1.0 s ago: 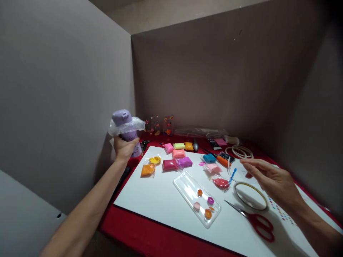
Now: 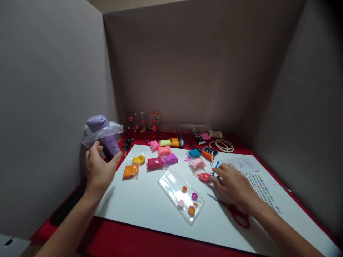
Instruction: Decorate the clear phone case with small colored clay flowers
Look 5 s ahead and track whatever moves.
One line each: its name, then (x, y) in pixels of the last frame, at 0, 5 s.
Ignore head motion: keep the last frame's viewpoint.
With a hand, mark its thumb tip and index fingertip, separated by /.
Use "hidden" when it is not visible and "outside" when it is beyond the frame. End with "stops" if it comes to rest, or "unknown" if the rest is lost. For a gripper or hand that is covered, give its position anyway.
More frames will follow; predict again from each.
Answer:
left hand: (121, 151)/(101, 141) (152, 148)/(156, 146)
right hand: (212, 175)/(212, 177) (238, 220)/(237, 214)

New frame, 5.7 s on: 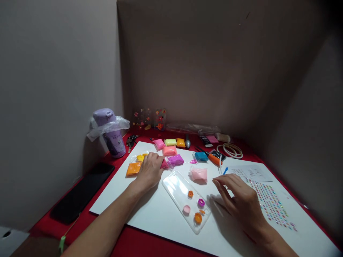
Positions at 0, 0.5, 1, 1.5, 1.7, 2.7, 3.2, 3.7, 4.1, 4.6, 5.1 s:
blue sculpting tool: (225, 171) (225, 171) (225, 171) (225, 171) (225, 171) (225, 171) (225, 171) (225, 171) (224, 182) (225, 177) (223, 180)
left hand: (162, 166)/(164, 163) (167, 164)/(168, 166) (165, 165)/(167, 165) (171, 165)/(171, 166) (173, 169)/(175, 169) (180, 188)/(181, 192) (176, 197)/(178, 197) (175, 198)/(176, 200) (172, 196)/(175, 200) stops
right hand: (217, 183)/(215, 184) (219, 183)/(217, 183) (219, 184)/(217, 187) (208, 186)/(197, 178) (207, 186)/(199, 176) (214, 196)/(206, 196) unknown

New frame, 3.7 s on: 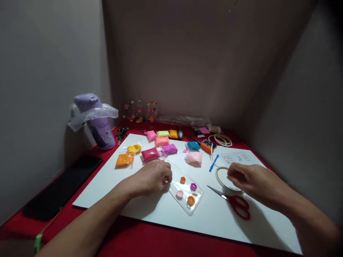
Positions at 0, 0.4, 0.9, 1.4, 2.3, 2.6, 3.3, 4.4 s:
blue sculpting tool: (214, 163) (215, 162) (216, 157) (214, 159) (210, 164) (212, 165) (196, 208) (190, 205)

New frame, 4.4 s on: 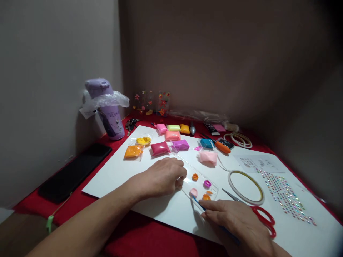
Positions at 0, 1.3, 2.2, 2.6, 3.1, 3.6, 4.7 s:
blue sculpting tool: (214, 218) (226, 203) (221, 199) (219, 197) (216, 189) (214, 192) (213, 196)
right hand: (214, 218)/(205, 216) (223, 205)/(215, 200) (218, 200)/(211, 196) (216, 198)/(209, 192) (215, 193)/(207, 186) (213, 195)/(204, 189) (213, 200)/(205, 193)

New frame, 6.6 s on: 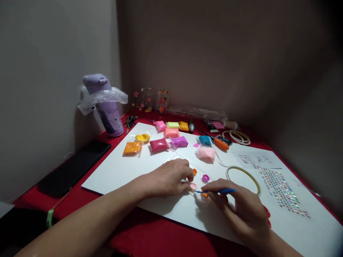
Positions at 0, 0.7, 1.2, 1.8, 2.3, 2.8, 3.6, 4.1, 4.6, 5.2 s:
right hand: (216, 194)/(209, 190) (216, 194)/(210, 189) (217, 194)/(208, 188) (215, 190)/(205, 184) (213, 191)/(203, 184) (212, 189)/(203, 183) (213, 190)/(205, 183) (214, 191)/(208, 183) (217, 192)/(210, 185) (218, 197)/(211, 192)

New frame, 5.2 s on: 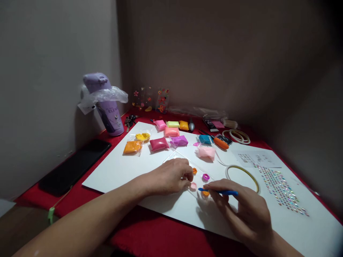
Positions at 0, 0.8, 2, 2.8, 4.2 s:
right hand: (218, 195)/(211, 190) (214, 193)/(207, 187) (210, 196)/(205, 191) (210, 194)/(205, 189) (211, 189)/(207, 185)

